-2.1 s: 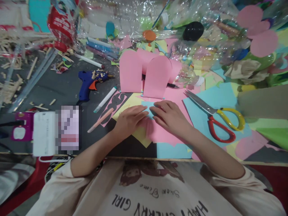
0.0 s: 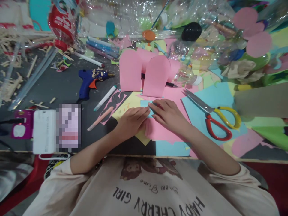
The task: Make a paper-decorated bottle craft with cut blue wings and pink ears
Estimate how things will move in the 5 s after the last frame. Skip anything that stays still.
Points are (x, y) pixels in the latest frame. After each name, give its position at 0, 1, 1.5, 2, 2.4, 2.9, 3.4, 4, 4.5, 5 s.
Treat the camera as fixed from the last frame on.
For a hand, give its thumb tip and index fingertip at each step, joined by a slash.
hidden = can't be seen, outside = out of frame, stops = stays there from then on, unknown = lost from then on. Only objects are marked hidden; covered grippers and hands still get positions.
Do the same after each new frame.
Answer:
black pen: (168, 84) (170, 86) (181, 102) (194, 98) (174, 99) (173, 103) (190, 102) (161, 117) stops
left hand: (145, 121)/(150, 113) (143, 119)/(150, 112) (145, 121)/(151, 113) (144, 121)/(152, 113) (145, 121)/(152, 113) (145, 122)/(152, 114) (145, 120)/(152, 114) (142, 117)/(151, 110) (144, 116)/(152, 102) (144, 116)/(152, 107)
right hand: (154, 114)/(148, 106) (173, 89)/(171, 89) (191, 108)/(186, 101) (187, 114)/(184, 115) (169, 106)/(163, 103) (168, 108)/(160, 105) (165, 116)/(168, 118) (152, 114)/(150, 109) stops

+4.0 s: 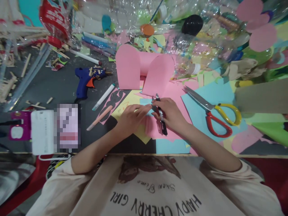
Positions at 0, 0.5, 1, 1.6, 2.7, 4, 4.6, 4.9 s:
black pen: (161, 115) (161, 114) (159, 114) (160, 114) (165, 112) (174, 110) stops
left hand: (142, 116)/(151, 108) (143, 115)/(152, 100) (143, 115)/(151, 106) (146, 118)/(151, 112) (146, 118)/(151, 112) (146, 122)/(152, 113) stops
right hand: (152, 112)/(150, 108) (151, 112)/(148, 107) (152, 112)/(148, 108) (152, 113)/(149, 108) (155, 107)/(150, 106) (153, 105)/(153, 110) stops

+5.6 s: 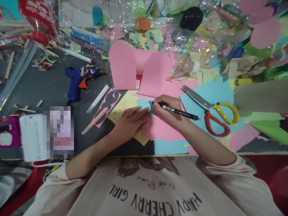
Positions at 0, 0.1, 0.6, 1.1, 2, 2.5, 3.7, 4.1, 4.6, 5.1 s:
black pen: (174, 110) (172, 111) (175, 109) (180, 107) (181, 107) (180, 106) (173, 107) (166, 106) (162, 107) (162, 107)
left hand: (145, 123)/(150, 114) (145, 123)/(150, 113) (144, 122)/(150, 114) (144, 122)/(150, 114) (145, 123)/(151, 114) (144, 123)/(151, 114) (145, 123)/(149, 114) (147, 127)/(150, 115) stops
right hand: (155, 104)/(155, 108) (153, 105)/(154, 109) (157, 103)/(157, 107) (158, 103)/(160, 107) (159, 103)/(162, 107) (157, 102)/(159, 105) (152, 102)/(153, 106) (144, 103)/(145, 108) (140, 107)/(143, 110) (141, 106)/(142, 109)

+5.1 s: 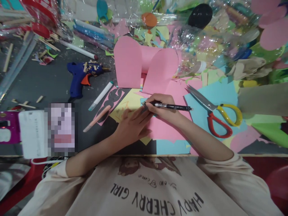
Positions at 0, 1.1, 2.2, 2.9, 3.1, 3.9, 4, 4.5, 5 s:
small blue paper piece: (153, 107) (153, 107) (153, 107) (153, 107) (162, 109) (167, 112) (161, 110) (154, 100) (155, 109)
black pen: (167, 106) (170, 106) (173, 104) (192, 109) (181, 120) (178, 115) stops
left hand: (149, 128)/(152, 114) (148, 127)/(154, 113) (150, 126)/(153, 113) (146, 121)/(153, 113) (141, 117)/(149, 109) (153, 115)/(162, 120) (157, 114)/(162, 119) (159, 109)/(157, 108) (160, 115)/(158, 122)
right hand: (144, 104)/(146, 108) (150, 102)/(150, 106) (154, 101)/(155, 106) (165, 97)/(163, 99) (178, 104)/(165, 103) (167, 115)/(163, 113) (164, 115)/(160, 113) (162, 99)/(162, 93) (159, 104)/(159, 111)

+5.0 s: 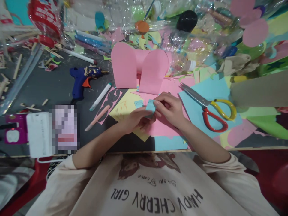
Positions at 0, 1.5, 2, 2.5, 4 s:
small blue paper piece: (151, 107) (139, 103) stops
scissors with red and yellow handles: (207, 104) (205, 105) (188, 114) (164, 128) (157, 125)
left hand: (155, 112)/(154, 118) (141, 101)/(138, 112) (140, 101)/(142, 107) (139, 99)/(142, 106) (142, 101)/(136, 111)
right hand: (153, 101)/(154, 108) (210, 117)/(208, 103) unknown

